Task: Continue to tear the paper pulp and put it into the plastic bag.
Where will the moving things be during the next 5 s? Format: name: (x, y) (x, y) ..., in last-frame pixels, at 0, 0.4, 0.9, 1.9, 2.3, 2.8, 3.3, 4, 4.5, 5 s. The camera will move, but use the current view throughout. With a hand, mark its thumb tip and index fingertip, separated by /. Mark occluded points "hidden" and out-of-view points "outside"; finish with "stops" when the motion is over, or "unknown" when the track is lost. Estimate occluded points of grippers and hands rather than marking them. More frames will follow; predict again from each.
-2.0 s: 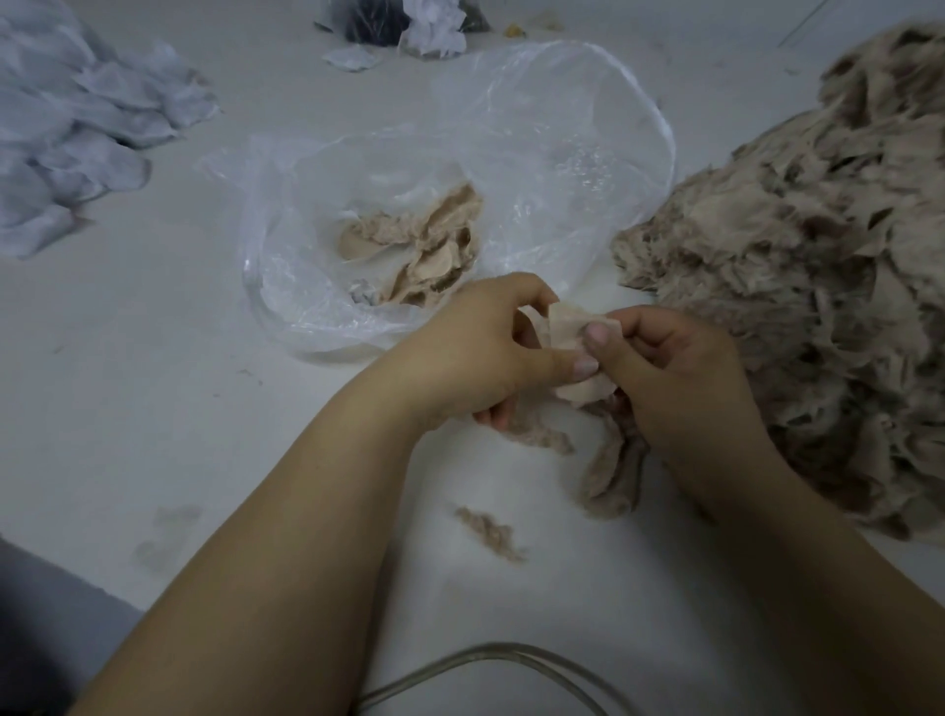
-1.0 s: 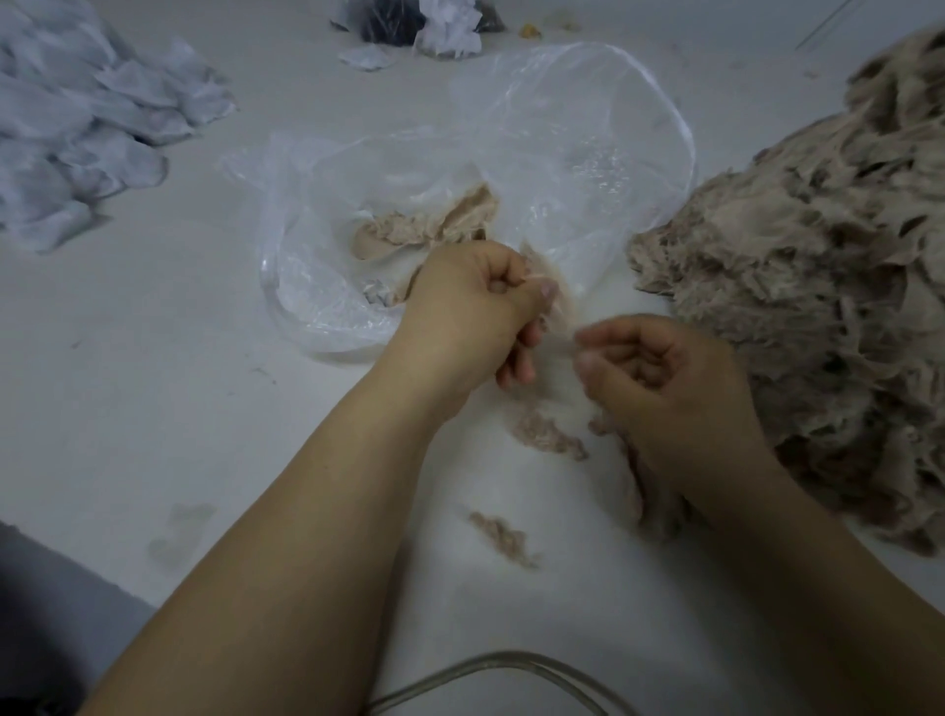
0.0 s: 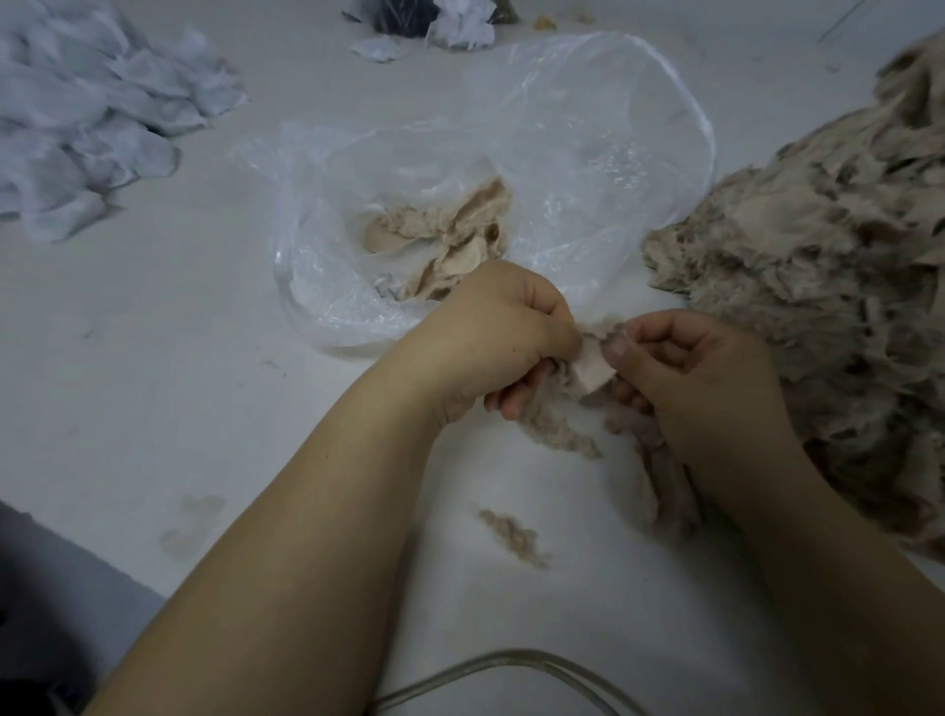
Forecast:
rounded beige pulp piece: (591, 363) (513, 231) stops
thin beige pulp piece: hidden (623, 374) (596, 394) (628, 361) (638, 350) (618, 350) (604, 334) (582, 331) (563, 328) (589, 338)
folded tan pulp piece: (666, 495) (666, 495) (652, 478) (645, 455) (643, 448) (637, 476) (648, 441) (638, 461) stops
left hand: (564, 348)/(556, 360) (524, 255)/(487, 236) (572, 341)/(572, 346) (561, 340)/(565, 356) (560, 367)/(565, 376) (610, 349)/(578, 358) (563, 305)/(556, 320) (577, 313)/(568, 318) (557, 318)/(548, 341) (596, 321)/(579, 356)
right hand: (606, 336)/(612, 341) (632, 377)/(622, 344) (602, 373)/(607, 345) (623, 357)/(614, 356) (642, 353)/(634, 344) (579, 369)/(597, 357) (621, 365)/(646, 387) (616, 394)/(635, 296) (655, 352)/(662, 380) (590, 335)/(604, 330)

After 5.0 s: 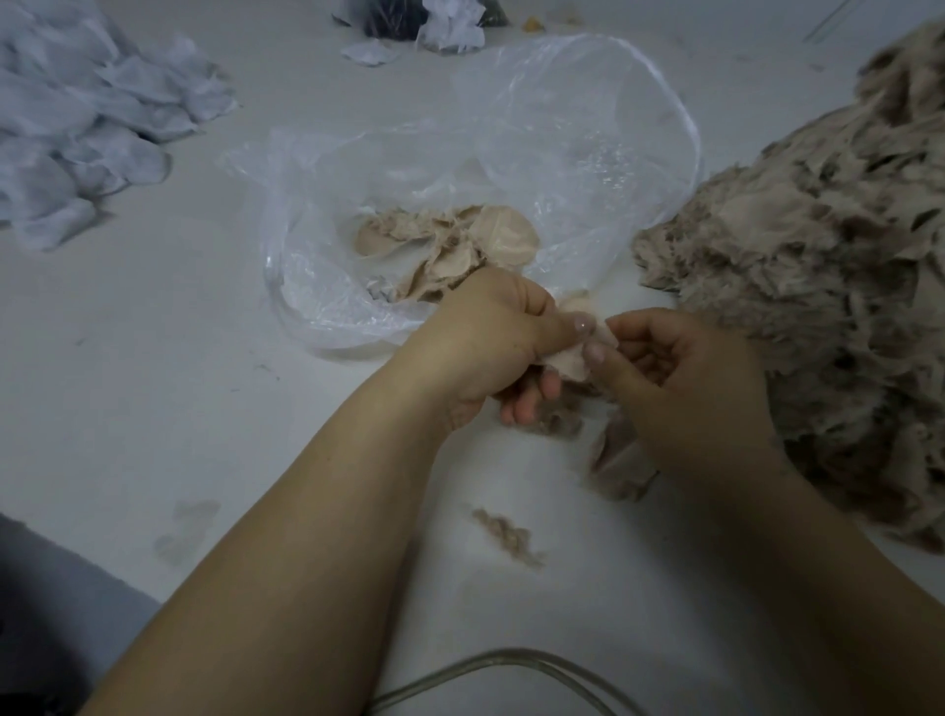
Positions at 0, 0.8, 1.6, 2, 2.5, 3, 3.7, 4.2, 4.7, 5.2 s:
thin beige pulp piece: (579, 337) (568, 299) (480, 216) (441, 227) stops
oval beige pulp piece: hidden hidden (590, 368) (616, 354) (581, 319) (593, 347) (618, 340) (585, 330) (589, 337) (583, 317)
shredded pulp scraps: (549, 421) (549, 421) (549, 421) (549, 421) (549, 421) (549, 421) (491, 461) stops
left hand: (586, 320)/(570, 355) (554, 286)/(537, 326) (526, 238)/(521, 252) (605, 340)/(587, 347) (555, 295)/(539, 315) (578, 333)/(561, 347) (587, 408)/(527, 426) (576, 339)/(547, 359) (574, 335)/(549, 360) (565, 321)/(543, 344)
right hand: (580, 334)/(594, 328) (571, 396)/(574, 352) (601, 353)/(612, 320) (594, 350)/(594, 336) (620, 374)/(629, 385) (602, 334)/(601, 332) (641, 311)/(628, 340) (650, 306)/(619, 326) (645, 291)/(625, 320) (660, 300)/(649, 329)

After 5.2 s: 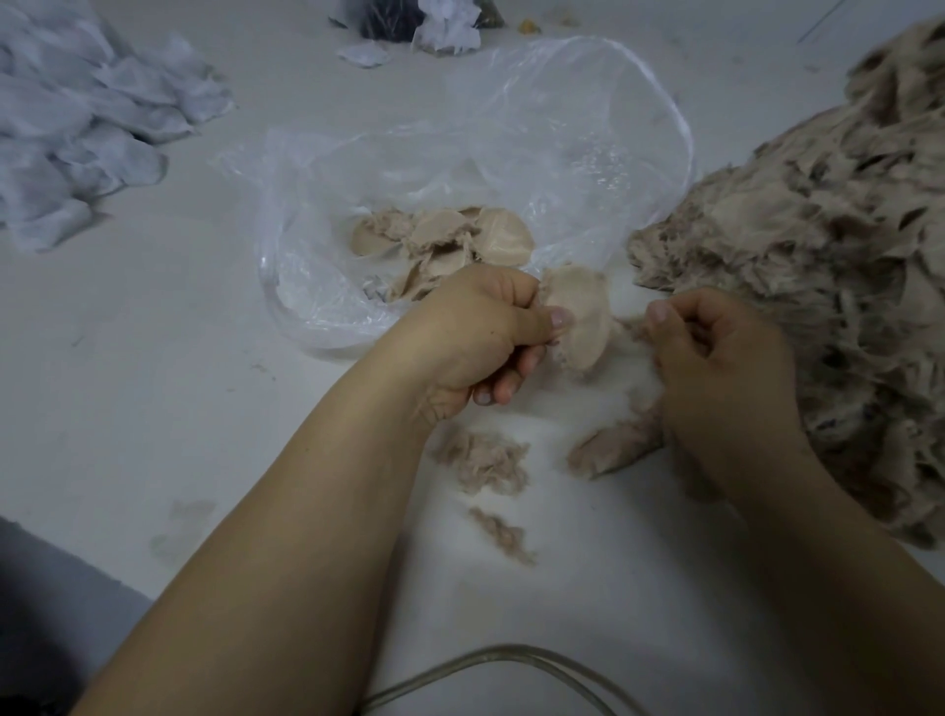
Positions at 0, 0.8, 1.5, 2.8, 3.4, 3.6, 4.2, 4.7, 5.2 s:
oval beige pulp piece: (576, 316) (515, 285) (460, 257) stops
ragged beige pulp piece: hidden hidden (602, 422) (584, 343) (569, 329) (570, 321) (574, 339) (577, 370) (571, 334)
folded tan pulp piece: (613, 444) (610, 445) (606, 441) (580, 418) (575, 434) stops
left hand: (559, 321)/(537, 343) (523, 242)/(548, 293) (591, 457)/(593, 421) (538, 317)/(574, 319) (574, 324)/(566, 301) (563, 318)/(560, 294) (562, 350)/(578, 283) (553, 338)/(567, 336) (553, 314)/(541, 336)
right hand: (653, 299)/(643, 328) (590, 462)/(586, 407) (600, 362)/(602, 359) (619, 334)/(596, 299) (565, 361)/(577, 335) (572, 356)/(576, 344) (587, 328)/(592, 326) (587, 324)/(586, 337) (565, 343)/(581, 377)

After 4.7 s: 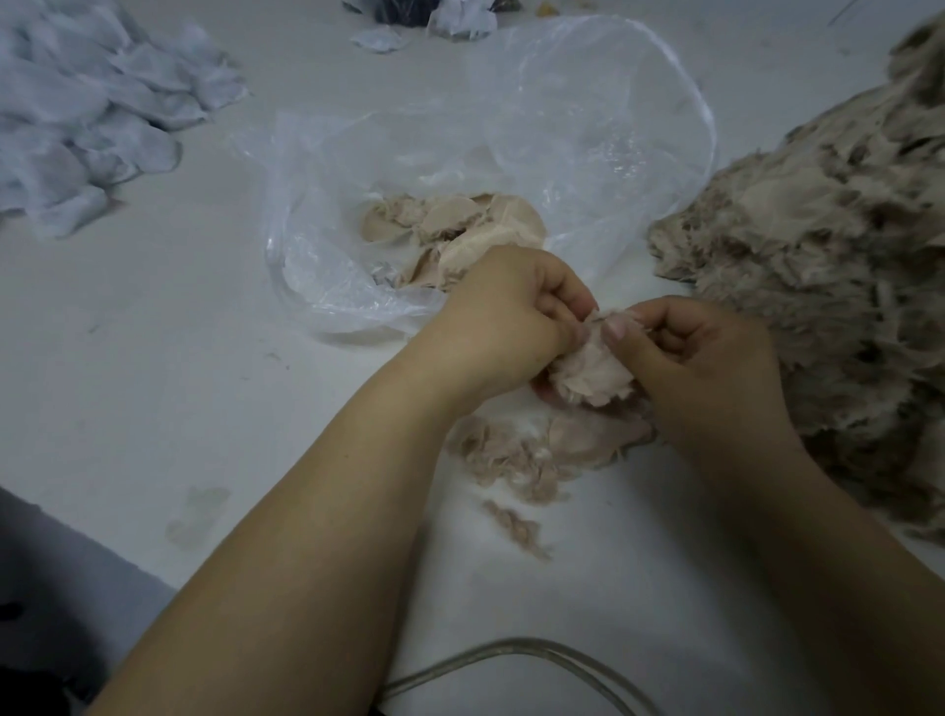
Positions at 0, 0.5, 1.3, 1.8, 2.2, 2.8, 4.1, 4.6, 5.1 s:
ragged beige pulp piece: (595, 363) (591, 326) (599, 367) (502, 214) (502, 214) (502, 214) (502, 214) (502, 214) hidden
folded tan pulp piece: (595, 435) (595, 435) (595, 435) (583, 391) (602, 375) (591, 329) (589, 330) (548, 258) (509, 194)
left hand: (571, 330)/(585, 328) (571, 305)/(558, 328) (581, 335)/(573, 353) (580, 285)/(562, 282) (597, 349)/(578, 359) (568, 294)/(553, 319) (585, 308)/(564, 343) (535, 215)/(534, 262) (532, 237)/(494, 201)
right hand: (607, 315)/(605, 329) (583, 335)/(600, 370) (626, 305)/(624, 332) (588, 361)/(603, 370) (606, 324)/(622, 335) (619, 327)/(636, 344) (657, 295)/(638, 324) (636, 322)/(642, 326) (657, 349)/(652, 351)

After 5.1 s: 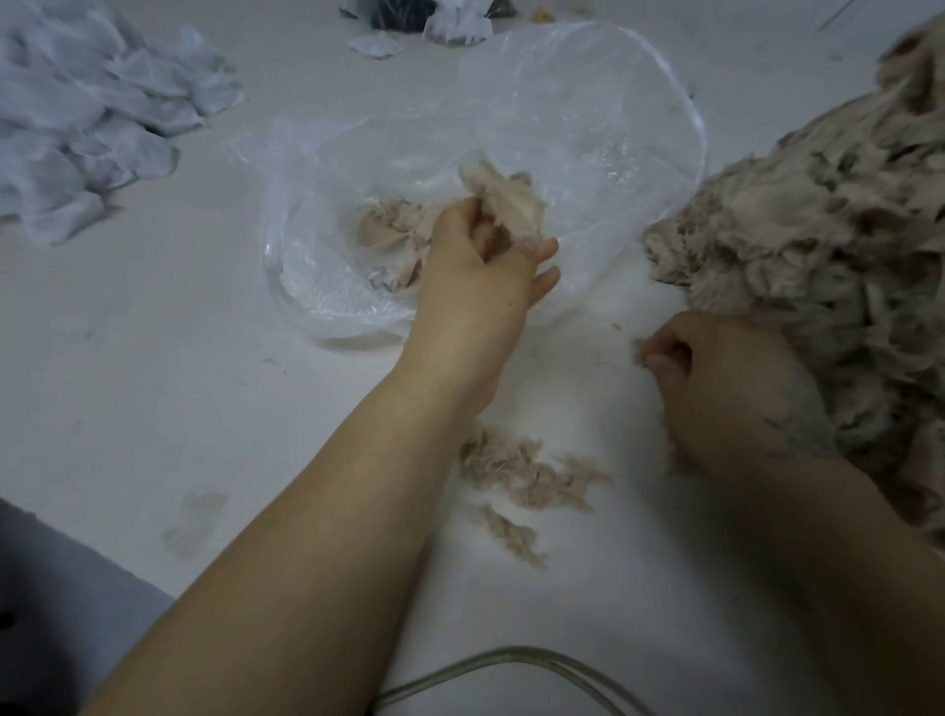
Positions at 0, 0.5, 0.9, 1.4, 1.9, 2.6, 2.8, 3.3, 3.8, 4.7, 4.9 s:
folded tan pulp piece: (505, 199) (523, 249) stops
crumpled beige pulp piece: hidden (607, 329) (612, 354) (610, 339) (602, 373) (606, 333) (634, 314) (630, 337) (602, 344) (604, 320) (588, 302)
left hand: (528, 241)/(491, 206) (599, 280)/(583, 293) (573, 326)/(590, 329) (631, 329)/(592, 330) (632, 329)/(581, 320) (580, 307)/(570, 331) (595, 330)/(588, 337) (601, 331)/(603, 314) (585, 315)/(577, 338) (570, 320)/(567, 341) (551, 295)/(548, 314)
right hand: (654, 352)/(649, 354) (602, 327)/(603, 327) (640, 326)/(621, 314) (634, 318)/(625, 306) (622, 326)/(609, 326) (655, 326)/(645, 294) (613, 304)/(608, 301) (640, 324)/(626, 326) (615, 324)/(615, 305) (571, 344)/(575, 327) (592, 333)/(591, 349)

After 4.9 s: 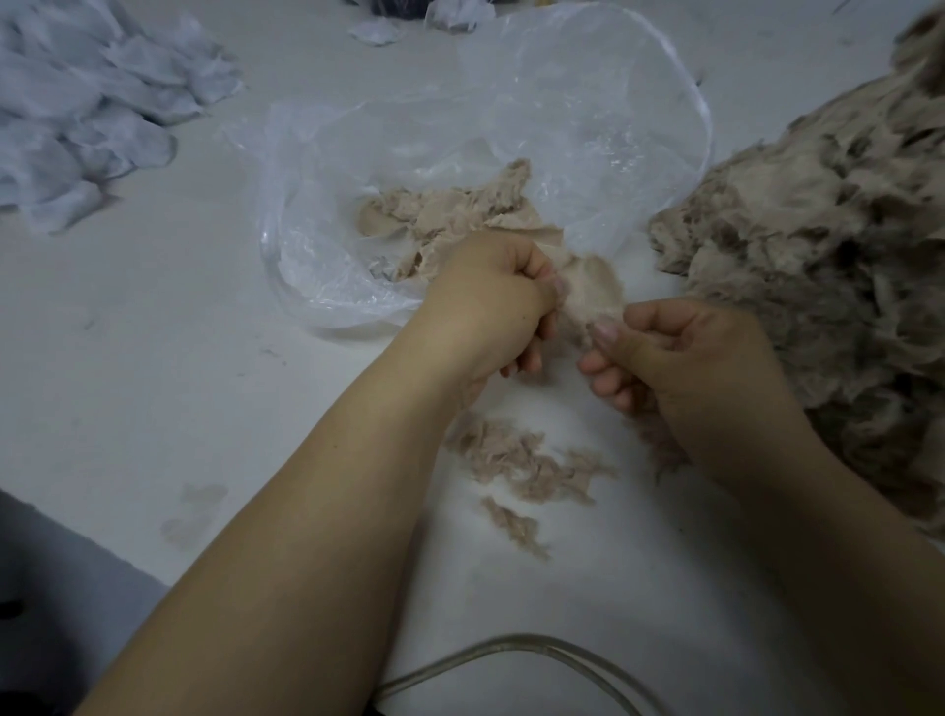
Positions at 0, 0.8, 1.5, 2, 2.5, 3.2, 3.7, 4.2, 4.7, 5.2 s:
crumpled beige pulp piece: (591, 292) (611, 344) (617, 357) (451, 192) stops
crumpled tan pulp clump: hidden hidden hidden (641, 341) (625, 370) (616, 332) (599, 324) (613, 313) (617, 347) (630, 339)
left hand: (554, 285)/(550, 304) (577, 307)/(571, 344) (586, 362)/(573, 372) (543, 245)/(543, 247) (620, 360)/(617, 343) (579, 300)/(573, 335) (590, 276)/(572, 319) (613, 299)/(583, 336) (619, 308)/(571, 355) (590, 345)/(577, 347)
right hand: (595, 324)/(594, 340) (625, 298)/(603, 315) (654, 280)/(629, 297) (627, 377)/(662, 353) (629, 326)/(637, 336) (645, 331)/(646, 317) (630, 300)/(620, 314) (640, 303)/(633, 306) (633, 300)/(616, 319) (673, 275)/(636, 332)

